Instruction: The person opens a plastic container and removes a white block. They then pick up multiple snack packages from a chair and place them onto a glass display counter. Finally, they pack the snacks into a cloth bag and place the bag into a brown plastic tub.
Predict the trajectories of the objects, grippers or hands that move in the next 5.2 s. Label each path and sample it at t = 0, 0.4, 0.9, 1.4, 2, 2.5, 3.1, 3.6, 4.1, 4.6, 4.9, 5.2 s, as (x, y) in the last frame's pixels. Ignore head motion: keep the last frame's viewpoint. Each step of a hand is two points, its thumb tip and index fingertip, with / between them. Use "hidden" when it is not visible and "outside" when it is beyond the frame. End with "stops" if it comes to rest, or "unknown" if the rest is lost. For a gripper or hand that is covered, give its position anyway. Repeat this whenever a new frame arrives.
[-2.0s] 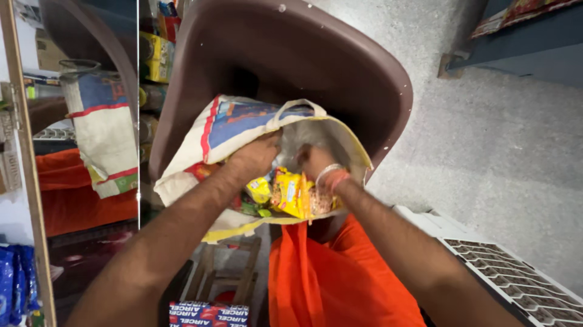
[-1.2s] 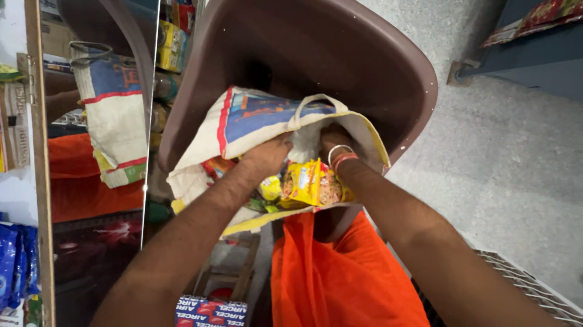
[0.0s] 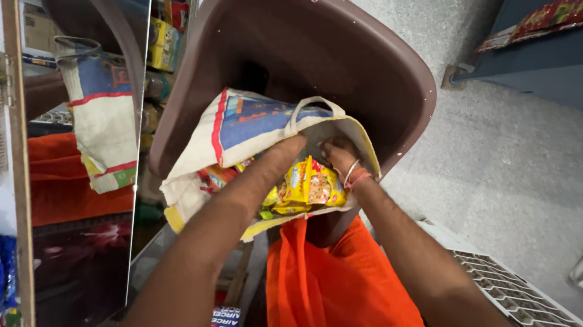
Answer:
printed cloth shopping bag: (269, 159) (261, 162) (262, 159) (257, 164) (254, 169) (252, 171) (248, 180) (253, 161) (257, 165) (258, 171) (264, 165) (272, 169)
clear plastic bag of white grains: (312, 148) (316, 148) (317, 151) (316, 157) (315, 164) (307, 162) (304, 171) (292, 190) (290, 177) (282, 195) (284, 193) (281, 190)
left hand: (298, 140)/(298, 132) (306, 132)/(306, 126) (308, 137)/(307, 131) (305, 161)/(301, 157) (301, 146)/(291, 136) (300, 164)/(295, 158) (294, 177)/(287, 174) (297, 170)/(294, 157) (291, 180)/(285, 174) (284, 189)/(277, 187) (281, 200)/(275, 195) (282, 204)/(282, 195)
right hand: (321, 145)/(319, 146) (322, 153)/(316, 153) (323, 153)/(316, 153) (314, 165)/(309, 165) (324, 144)/(319, 136) (304, 107)/(290, 109) (301, 148)/(298, 142) (291, 212)/(293, 208) (302, 167)/(304, 166) (304, 202)/(317, 177) (329, 174)/(330, 163) (339, 162)/(340, 158)

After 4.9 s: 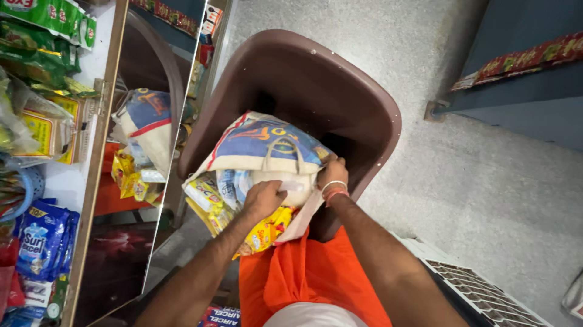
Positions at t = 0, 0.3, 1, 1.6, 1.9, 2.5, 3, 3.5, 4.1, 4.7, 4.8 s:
printed cloth shopping bag: (260, 173) (267, 175) (273, 171) (258, 163) (258, 180) stops
clear plastic bag of white grains: (287, 187) (284, 184) (290, 181) (281, 199) (252, 247) outside outside outside outside outside outside
left hand: (286, 193)/(279, 190) (287, 195)/(286, 188) (289, 204)/(291, 190) (294, 231)/(295, 219) (261, 277)/(257, 260) outside outside outside outside outside outside
right hand: (324, 170)/(324, 160) (331, 158)/(331, 155) (337, 143)/(337, 140) (325, 178)/(322, 179) (285, 209)/(266, 208) (207, 263)/(198, 278) (165, 306)/(152, 314) outside outside outside outside

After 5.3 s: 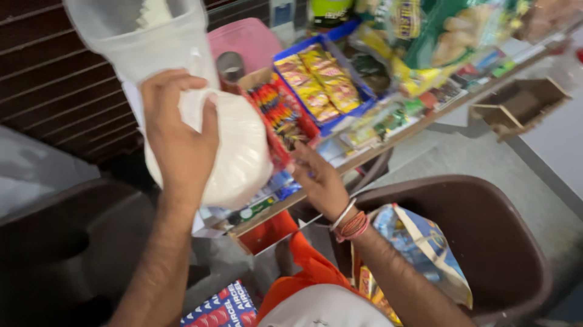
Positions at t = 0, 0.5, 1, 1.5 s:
clear plastic bag of white grains: (217, 148) (296, 179) hidden hidden
left hand: (213, 105)/(204, 93) (507, 228)/(543, 198) outside outside
right hand: (291, 170)/(297, 144) (514, 225)/(521, 199) outside outside

